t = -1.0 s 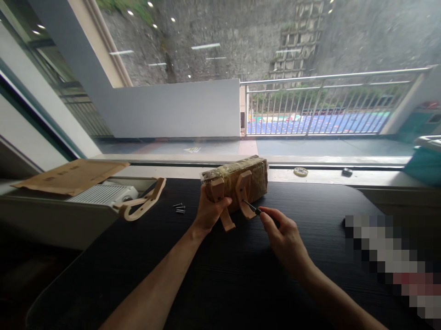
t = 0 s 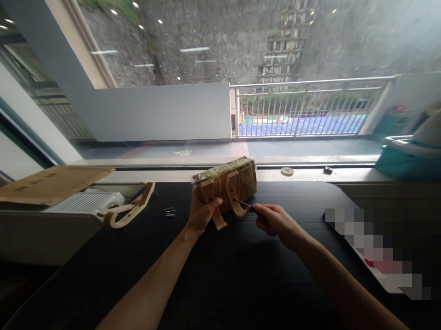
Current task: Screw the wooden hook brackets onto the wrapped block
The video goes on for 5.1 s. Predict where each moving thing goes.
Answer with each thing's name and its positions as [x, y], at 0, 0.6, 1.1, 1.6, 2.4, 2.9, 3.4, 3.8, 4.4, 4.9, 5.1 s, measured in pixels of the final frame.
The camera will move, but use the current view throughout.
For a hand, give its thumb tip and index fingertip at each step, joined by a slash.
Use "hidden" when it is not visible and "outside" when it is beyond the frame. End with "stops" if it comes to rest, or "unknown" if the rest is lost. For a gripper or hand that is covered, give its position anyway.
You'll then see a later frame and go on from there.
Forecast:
tape-wrapped block: [227, 183] [248, 210] [237, 195] [237, 194] [230, 190] [230, 189] [230, 186] [227, 185] [226, 184] [227, 184] [230, 193]
black-handled screwdriver: [254, 210] [282, 195] [256, 213] [247, 220] [259, 208] [252, 212] [245, 210] [248, 212] [247, 212] stops
left hand: [220, 198]/[208, 190] [225, 194]/[226, 190] [215, 187]/[212, 187] [215, 187]/[213, 189] [212, 189]/[206, 186] [216, 192]/[207, 186] [223, 198]/[209, 187] stops
right hand: [254, 204]/[248, 215] [271, 198]/[272, 180] [246, 216]/[243, 213] [241, 223]/[239, 226] [259, 217]/[253, 204] [256, 215]/[246, 207] [256, 220]/[245, 209] [253, 209]/[247, 210] [248, 213]/[244, 212] [255, 221]/[244, 209] [250, 218]/[242, 208]

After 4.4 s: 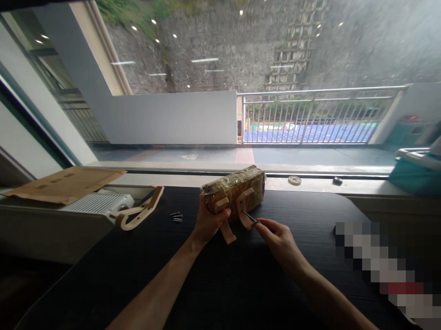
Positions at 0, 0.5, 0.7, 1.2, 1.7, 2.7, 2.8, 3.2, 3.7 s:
tape-wrapped block: [235, 192] [237, 192] [239, 202] [246, 233] [243, 243] stops
black-handled screwdriver: [256, 222] [253, 218] [253, 220] [290, 205] [269, 222] [288, 210] [288, 210] [287, 211] [276, 216]
wooden hook bracket: [142, 215] [142, 215] [142, 215] [142, 215] [142, 215] [139, 198] [164, 195] [240, 239] [238, 241]
right hand: [258, 223]/[253, 222] [264, 232]/[253, 219] [259, 228]/[251, 218] [284, 208]/[284, 206] [262, 228]/[266, 232] [282, 211]/[284, 214] unknown

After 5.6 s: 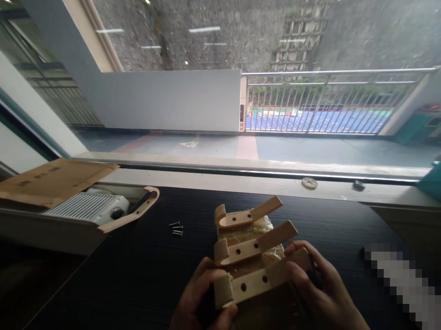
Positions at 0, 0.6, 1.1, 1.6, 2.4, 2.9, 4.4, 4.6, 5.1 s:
black-handled screwdriver: [310, 270] [312, 271] [310, 267] [308, 263] [329, 316] [333, 319] [326, 320] [326, 317] [321, 313]
wooden hook bracket: [259, 280] [258, 281] [257, 282] [260, 284] [265, 311] [265, 309] [264, 322] [266, 317] [270, 319]
left hand: [229, 302]/[229, 284] [226, 299]/[228, 283] [231, 299]/[230, 286] [233, 297]/[232, 286] [227, 323]/[230, 301] [228, 323]/[233, 299] [180, 218]/[181, 211] [183, 219]/[183, 213] [254, 326]/[267, 319]
right hand: [288, 262]/[286, 258] [290, 263]/[287, 260] [288, 260]/[289, 258] [288, 258]/[290, 262] [300, 293]/[299, 293] [299, 300]/[301, 295] [302, 308]/[303, 297] [301, 306]/[302, 296] [302, 304]/[304, 295]

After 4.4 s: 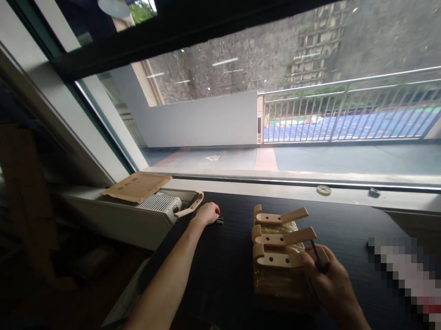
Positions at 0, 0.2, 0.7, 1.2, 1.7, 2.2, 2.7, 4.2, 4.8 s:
black-handled screwdriver: [319, 259] [320, 259] [317, 257] [317, 256] [317, 256] [316, 256] [338, 265] [285, 252] [279, 249]
wooden hook bracket: [282, 260] [283, 259] [285, 258] [288, 258] [288, 257] [287, 257] [292, 255] [280, 258] [280, 260]
left hand: [222, 210]/[221, 206] [223, 211]/[223, 207] [275, 243]/[281, 242] [275, 253]/[281, 259] [275, 256]/[282, 261] [274, 256]/[280, 261] [274, 258]/[278, 262] stops
right hand: [303, 251]/[307, 252] [303, 252]/[307, 252] [305, 252]/[307, 251] [305, 251]/[307, 251] [306, 251]/[309, 252] [306, 251]/[308, 252] [337, 273]/[326, 258] [299, 268]/[281, 270] [296, 262]/[288, 270]

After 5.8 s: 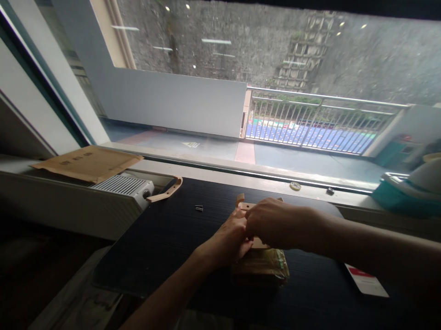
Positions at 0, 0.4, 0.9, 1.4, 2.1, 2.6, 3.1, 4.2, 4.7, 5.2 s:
black-handled screwdriver: [255, 237] [252, 237] [251, 237] [250, 232] [252, 232] [256, 237] [256, 238] hidden hidden [249, 229]
wooden hook bracket: [260, 244] [259, 244] [260, 244] [259, 242] [258, 243] [259, 243] [258, 242] [247, 238] [245, 241] [251, 241]
left hand: [254, 239]/[264, 234] [238, 242]/[246, 217] [247, 245]/[246, 233] [246, 243]/[250, 236] [248, 241]/[250, 234] [249, 243]/[250, 235] [242, 245]/[247, 223] [237, 244]/[243, 226] [235, 246]/[241, 230] [236, 248]/[237, 225]

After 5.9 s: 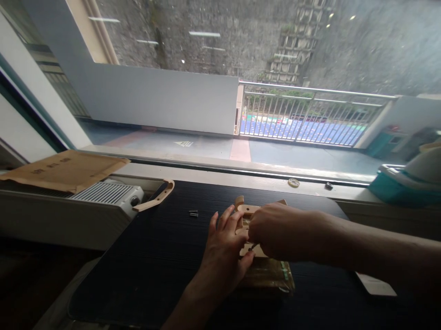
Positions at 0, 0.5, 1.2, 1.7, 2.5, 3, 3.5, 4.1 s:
wooden hook bracket: [257, 252] [258, 253] [258, 254] [259, 254] [273, 255] [274, 254] [272, 252] [271, 252]
left hand: [248, 251]/[256, 234] [252, 248]/[257, 248] [251, 248]/[261, 235] [257, 249]/[258, 255] [253, 248]/[258, 252] [256, 250]/[259, 255] [254, 249]/[255, 255] [255, 249]/[255, 256]

